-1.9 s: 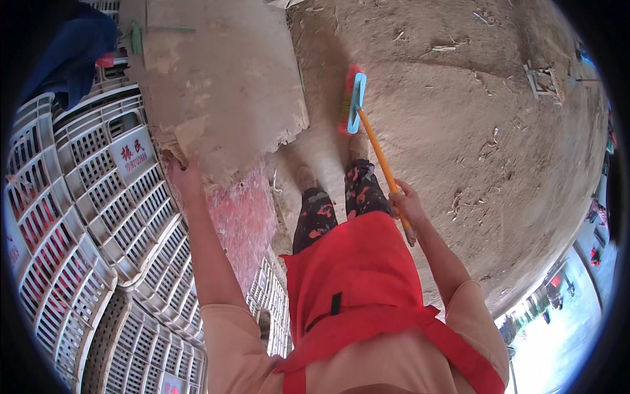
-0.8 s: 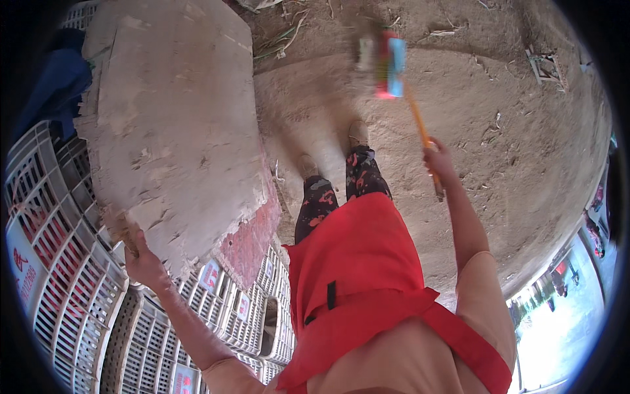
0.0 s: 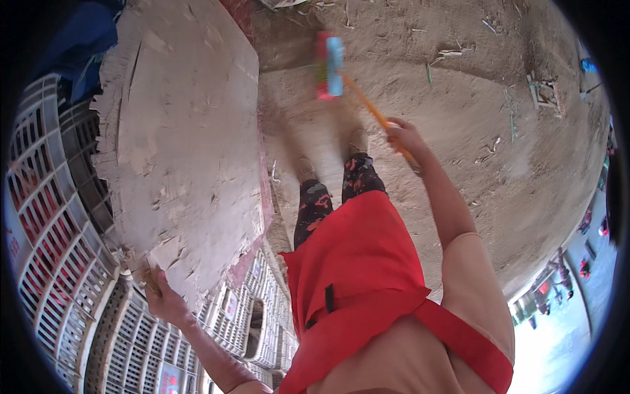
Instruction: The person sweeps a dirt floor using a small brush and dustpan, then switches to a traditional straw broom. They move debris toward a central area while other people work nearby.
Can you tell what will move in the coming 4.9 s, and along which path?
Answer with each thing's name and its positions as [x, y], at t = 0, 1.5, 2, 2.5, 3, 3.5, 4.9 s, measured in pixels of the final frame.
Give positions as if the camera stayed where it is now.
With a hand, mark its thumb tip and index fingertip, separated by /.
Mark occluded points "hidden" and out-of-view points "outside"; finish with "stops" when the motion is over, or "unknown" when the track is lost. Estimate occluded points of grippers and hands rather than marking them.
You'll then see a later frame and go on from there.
small broom with orange handle and blue head: [354, 89] [425, 120] [355, 50] [490, 97] [455, 92] [453, 85] [361, 25]
worn grey-beige plywood board: [185, 143] [221, 144] stops
beige woven sack: [282, 3] [282, 3] [282, 3] [282, 3] outside outside [278, 143]
left hand: [161, 271]/[153, 270] [251, 270]/[240, 271] [292, 180]/[290, 176] [314, 48]/[311, 46] [315, 0]/outside [262, 0]/outside [272, 134]/[272, 122]
right hand: [387, 130]/[386, 122] [430, 177]/[430, 168] [388, 97]/[387, 88] [487, 135]/[488, 132] [451, 149]/[452, 146] [444, 145]/[444, 142] [430, 67]/[429, 66]

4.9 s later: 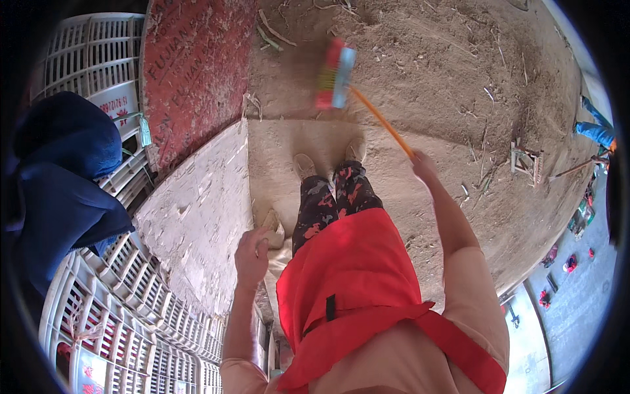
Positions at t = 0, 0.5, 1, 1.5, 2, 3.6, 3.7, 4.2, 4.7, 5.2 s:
small broom with orange handle and blue head: [358, 97] [391, 117] [379, 99] [313, 53] [463, 100] [366, 6] [442, 23] outside [444, 45] outside
red plywood board: [197, 69] [197, 69] [198, 64] [201, 21] [202, 16] outside outside outside outside outside
left hand: [264, 242]/[264, 230] [176, 67]/[177, 46] [175, 68]/[169, 48] [177, 60]/[170, 38] [184, 49]/[181, 28] [151, 3]/[142, 6] [152, 3]/[143, 8] [154, 3]/[144, 5] outside outside
right hand: [412, 157]/[412, 153] [421, 207]/[422, 204] [427, 169]/[429, 166] [385, 126]/[386, 123] [485, 163]/[486, 160] [414, 62]/[414, 62] [464, 85]/[465, 86] [351, 1]/[353, 3] [469, 105]/[470, 109] [380, 31]/[379, 30]

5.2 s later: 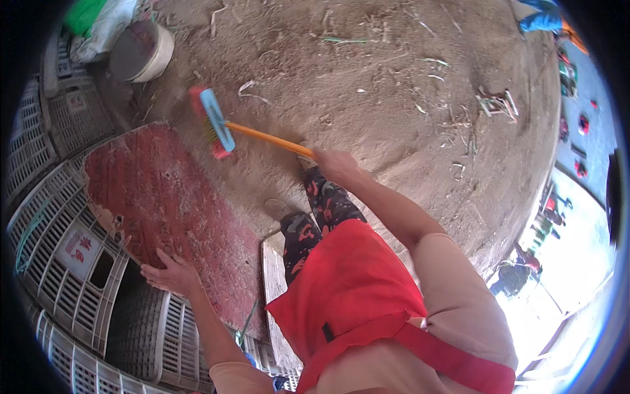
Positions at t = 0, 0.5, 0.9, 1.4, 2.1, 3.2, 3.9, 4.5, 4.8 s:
small broom with orange handle and blue head: [244, 130] [426, 115] [289, 76] [326, 61] [201, 4] outside [364, 61] [345, 82] [444, 125]
red plywood board: [177, 212] [173, 217] [161, 205] [149, 199] [147, 172] stops
left hand: [171, 254]/[155, 248] [179, 260]/[161, 252] [185, 266]/[156, 251] [180, 267]/[158, 255] [188, 264]/[167, 255] [196, 221]/[187, 213] [200, 193]/[196, 184] [214, 246]/[211, 239] [222, 215]/[220, 205]
right hand: [327, 161]/[324, 154] [449, 164]/[449, 161] [361, 140]/[361, 133] [385, 116]/[387, 116] [266, 22]/[265, 23] [368, 38]/[367, 40] [401, 153]/[399, 146] [398, 145]/[395, 140] [440, 187]/[441, 184]

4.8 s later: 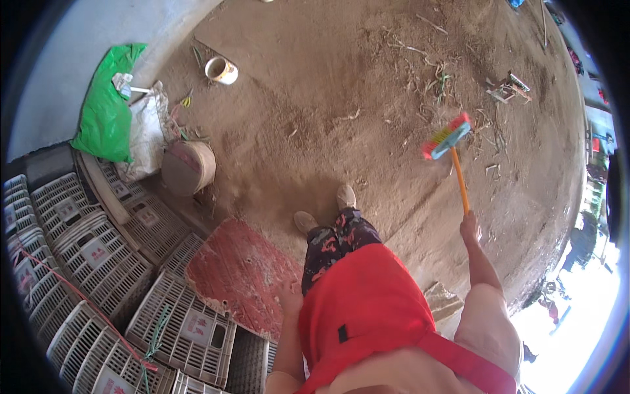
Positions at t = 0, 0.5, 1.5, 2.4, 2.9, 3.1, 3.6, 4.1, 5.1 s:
small broom with orange handle and blue head: [455, 158] [309, 155] [422, 269] [424, 261] [416, 274] [417, 269] [437, 289] [420, 251] [438, 275]
left hand: [297, 286]/[294, 279] [290, 285]/[289, 278] [270, 253]/[268, 251] [303, 219]/[301, 217] [353, 163]/[354, 163] [341, 159]/[341, 160] [342, 163]/[339, 164] [318, 171]/[314, 174] [357, 166]/[358, 158]
right hand: [463, 216]/[465, 212] [360, 188]/[357, 184] [415, 311]/[413, 313] [413, 308]/[410, 308] [399, 307]/[395, 306] [397, 305]/[392, 304] [414, 311]/[409, 318] [386, 283]/[380, 287] [413, 296]/[408, 298]

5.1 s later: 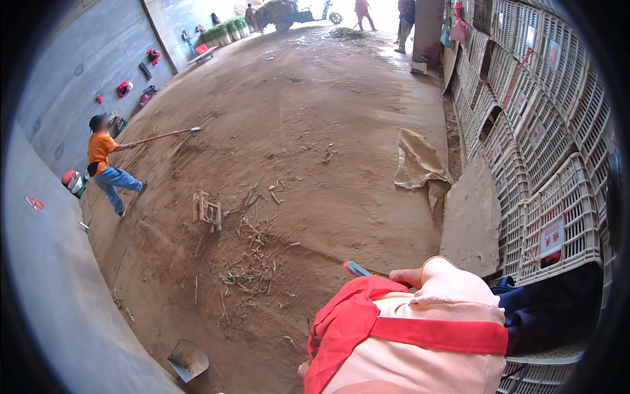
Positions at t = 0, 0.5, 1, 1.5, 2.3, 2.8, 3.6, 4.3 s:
small broom with orange handle and blue head: [359, 271] [358, 275] [345, 280] [337, 282] [291, 361] [292, 368] [243, 376] outside
left hand: [308, 359]/[305, 356] [264, 373]/[253, 372] [325, 358]/[326, 357] [353, 352]/[353, 353] [370, 370]/[371, 369] [379, 373]/[380, 371] [331, 393]/[330, 393] [325, 393]/[325, 393]
right hand: [384, 285]/[388, 286] [387, 281]/[390, 284] [389, 278]/[393, 278] [387, 266]/[389, 262] [322, 334]/[324, 334] [306, 350]/[306, 348] [251, 358]/[251, 357] outside

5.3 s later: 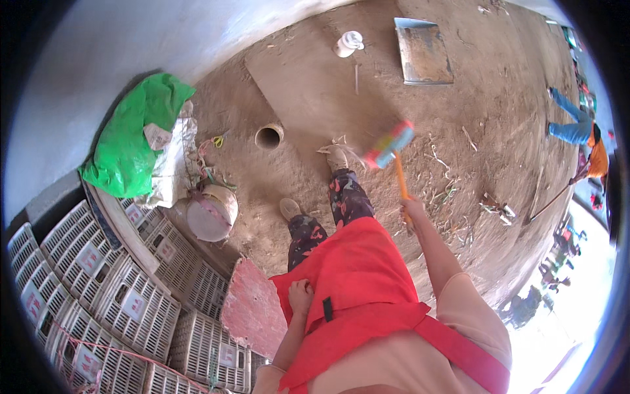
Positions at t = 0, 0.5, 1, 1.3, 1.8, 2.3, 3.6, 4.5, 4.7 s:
small broom with orange handle and blue head: [398, 163] [352, 120] [435, 171] [436, 160] [412, 152] [413, 155] [322, 62] [440, 181] [434, 183]
white plastic bottle: [348, 43] [348, 43] [348, 43] [348, 43] [348, 43] [351, 44] [281, 99] stops
left hand: [309, 287]/[307, 282] [314, 252]/[312, 245] [333, 171]/[333, 164] [343, 110]/[342, 102] [354, 52]/[349, 35] [359, 46]/[340, 32] [283, 111]/[272, 96] [373, 85]/[363, 85] [400, 74]/[386, 74]
right hand: [400, 200]/[400, 197] [378, 190]/[376, 177] [425, 208]/[426, 203] [437, 213]/[436, 207] [418, 216]/[418, 213] [426, 214]/[423, 212] [363, 129]/[359, 127] [439, 234]/[441, 235] [429, 242]/[428, 246]

